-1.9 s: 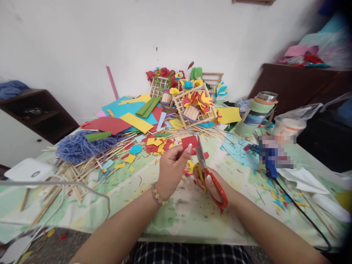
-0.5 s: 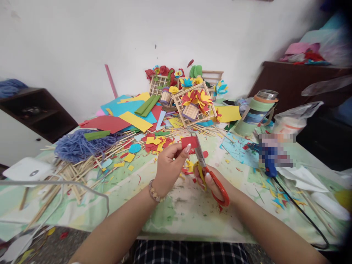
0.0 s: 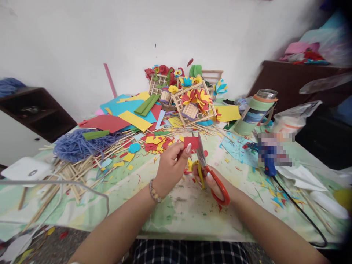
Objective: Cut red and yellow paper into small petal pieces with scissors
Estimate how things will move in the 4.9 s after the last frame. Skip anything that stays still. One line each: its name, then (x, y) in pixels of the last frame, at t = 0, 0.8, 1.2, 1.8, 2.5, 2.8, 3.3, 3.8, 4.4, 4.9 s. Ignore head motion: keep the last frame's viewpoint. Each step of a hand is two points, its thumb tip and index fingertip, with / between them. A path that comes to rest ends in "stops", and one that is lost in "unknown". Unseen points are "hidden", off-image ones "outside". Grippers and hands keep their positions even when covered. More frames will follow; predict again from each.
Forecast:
small red paper piece: (191, 143) (190, 143) (191, 143) (192, 146) (190, 145) (188, 144) (186, 144) stops
left hand: (192, 146)/(189, 159) (192, 146)/(188, 159) (192, 147)/(188, 159) (195, 149)/(189, 163) (192, 148)/(188, 157) (188, 147)/(187, 150) (186, 146)/(187, 148) (184, 144)/(185, 146) (181, 139)/(181, 153) (182, 141)/(182, 155)

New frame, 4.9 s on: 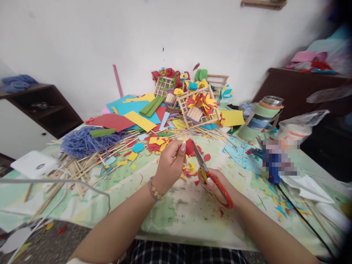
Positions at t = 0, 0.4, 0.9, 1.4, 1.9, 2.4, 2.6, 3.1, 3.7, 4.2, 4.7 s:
scissors with red and yellow handles: (206, 172) (208, 172) (213, 167) (223, 166) (238, 163) (240, 163) (241, 163) (210, 170) stops
small red paper piece: (189, 147) (193, 150) (199, 160) (207, 187) (211, 162) (212, 170) (213, 167) (193, 139) (197, 142) stops
left hand: (188, 143)/(186, 157) (193, 147)/(190, 160) (203, 155)/(195, 167) (218, 181)/(203, 188) (216, 164)/(204, 169) (214, 168)/(205, 172) (215, 168)/(206, 171) (194, 143)/(188, 147) (199, 148)/(192, 153) stops
right hand: (206, 181)/(206, 185) (208, 181)/(206, 185) (209, 170)/(208, 184) (209, 175)/(213, 188) (219, 162)/(216, 174) (221, 165)/(219, 175) (222, 163)/(219, 172) (211, 178)/(200, 184) (208, 181)/(202, 187) (209, 179)/(202, 187) (210, 178)/(204, 189)

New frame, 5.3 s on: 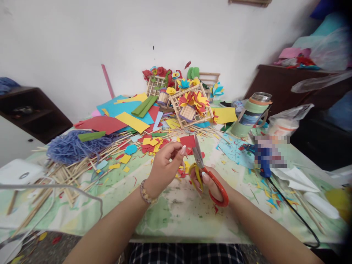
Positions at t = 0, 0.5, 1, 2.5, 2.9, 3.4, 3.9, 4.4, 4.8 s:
small red paper piece: (188, 142) (189, 144) (189, 144) (186, 148) (185, 147) (183, 146) (188, 150) (185, 150) (185, 150)
left hand: (190, 148)/(185, 153) (191, 150)/(186, 158) (190, 150)/(186, 157) (190, 150)/(183, 164) (189, 149)/(182, 160) (188, 149)/(181, 158) (189, 154)/(183, 166) stops
right hand: (203, 174)/(198, 185) (202, 177)/(196, 183) (201, 173)/(198, 183) (198, 177)/(197, 184) (196, 177)/(199, 184) (195, 177)/(200, 184) (194, 184)/(196, 183) (192, 181)/(198, 183) (192, 178)/(199, 184)

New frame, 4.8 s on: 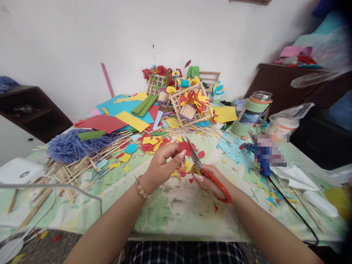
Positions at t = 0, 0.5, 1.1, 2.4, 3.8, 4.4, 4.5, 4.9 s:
small red paper piece: (185, 149) (184, 149) (181, 149) (178, 149) (183, 152) (184, 146) stops
left hand: (189, 151)/(181, 163) (187, 151)/(181, 161) (186, 150)/(180, 160) (181, 146)/(177, 157) (185, 148)/(180, 161) (185, 144)/(181, 153) stops
right hand: (192, 177)/(199, 182) (192, 178)/(200, 183) (190, 180)/(203, 182) (189, 179)/(204, 183) (192, 176)/(203, 181) (201, 174)/(197, 186) stops

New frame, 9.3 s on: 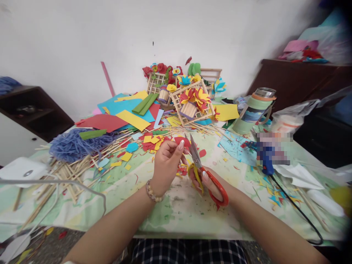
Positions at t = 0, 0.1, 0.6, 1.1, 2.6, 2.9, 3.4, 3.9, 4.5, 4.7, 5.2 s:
scissors with red and yellow handles: (200, 168) (200, 168) (201, 168) (201, 167) (215, 155) (219, 155) (221, 153) (225, 149) stops
small red paper piece: (182, 142) (182, 142) (183, 143) (183, 142) (198, 155) (200, 159) (205, 169) (193, 161) hidden hidden hidden
left hand: (189, 142)/(179, 150) (189, 142)/(180, 150) (190, 142)/(180, 151) (190, 142)/(179, 150) (199, 153)/(194, 165) (202, 157)/(197, 162) (209, 168)/(200, 172) (202, 158)/(194, 160) (174, 146)/(175, 151) (169, 146)/(171, 142) (175, 152)/(177, 140)
right hand: (202, 175)/(196, 183) (202, 175)/(195, 183) (202, 175)/(196, 183) (202, 174)/(198, 182) (201, 159)/(205, 176) (204, 161)/(206, 169) (208, 161)/(211, 168) (213, 150)/(212, 162) stops

